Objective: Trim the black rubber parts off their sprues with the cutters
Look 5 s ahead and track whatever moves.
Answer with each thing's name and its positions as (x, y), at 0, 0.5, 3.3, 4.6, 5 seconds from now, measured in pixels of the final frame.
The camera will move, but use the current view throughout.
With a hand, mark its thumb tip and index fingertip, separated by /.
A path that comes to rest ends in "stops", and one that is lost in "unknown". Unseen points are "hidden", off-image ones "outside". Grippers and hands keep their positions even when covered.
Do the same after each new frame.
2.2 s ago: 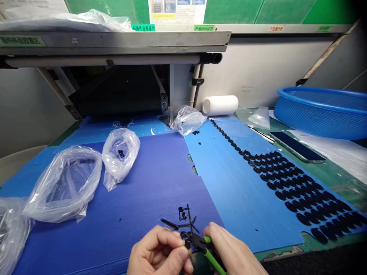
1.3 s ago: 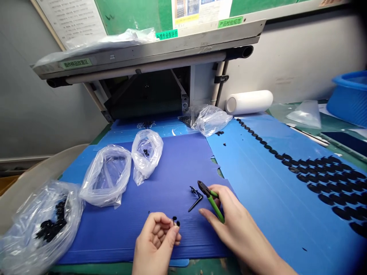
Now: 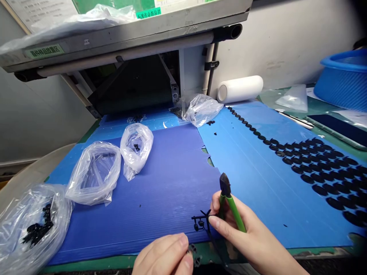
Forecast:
green-handled cutters: (229, 202) (231, 206) (260, 240) (239, 247) (237, 238)
small black rubber part: (175, 219) (181, 225) hidden hidden hidden
right hand: (212, 213)/(214, 213) (213, 216)/(214, 216) (245, 240)/(243, 234) (260, 262)/(238, 253) (262, 259)/(234, 230)

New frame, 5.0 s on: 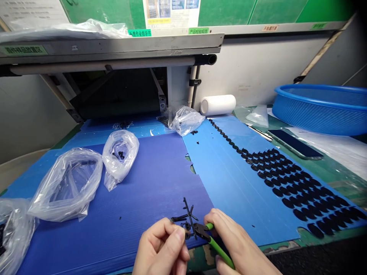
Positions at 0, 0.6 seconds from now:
right hand: (232, 258)/(209, 233) (227, 251)/(213, 243)

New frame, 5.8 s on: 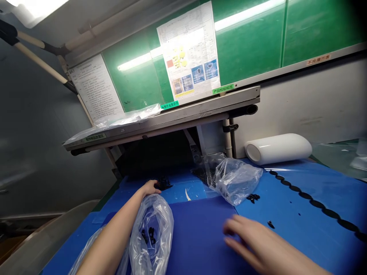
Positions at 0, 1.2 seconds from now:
black sprue with rubber parts: (163, 184) (173, 186)
left hand: (161, 189)/(160, 186) (178, 197)/(176, 195)
right hand: (214, 225)/(215, 230) (239, 245)/(252, 264)

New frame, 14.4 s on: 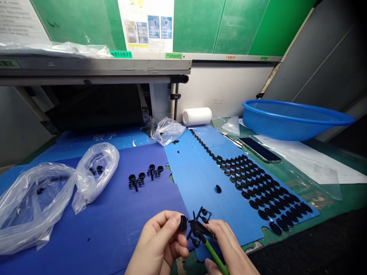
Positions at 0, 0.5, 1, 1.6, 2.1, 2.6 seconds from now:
green-handled cutters: hidden hidden (183, 231) (197, 234) (182, 259) (185, 220)
black sprue with rubber parts: (196, 225) (198, 225) (168, 213) (152, 266) (171, 266) (169, 247)
black oval rubber part: (183, 224) (185, 225) (160, 219) (182, 199) (196, 186) (196, 186)
left hand: (183, 214)/(185, 224) (186, 214)/(184, 225) (157, 215)/(157, 216) (171, 180)/(170, 184) (191, 170)/(191, 172) (163, 246)/(163, 231)

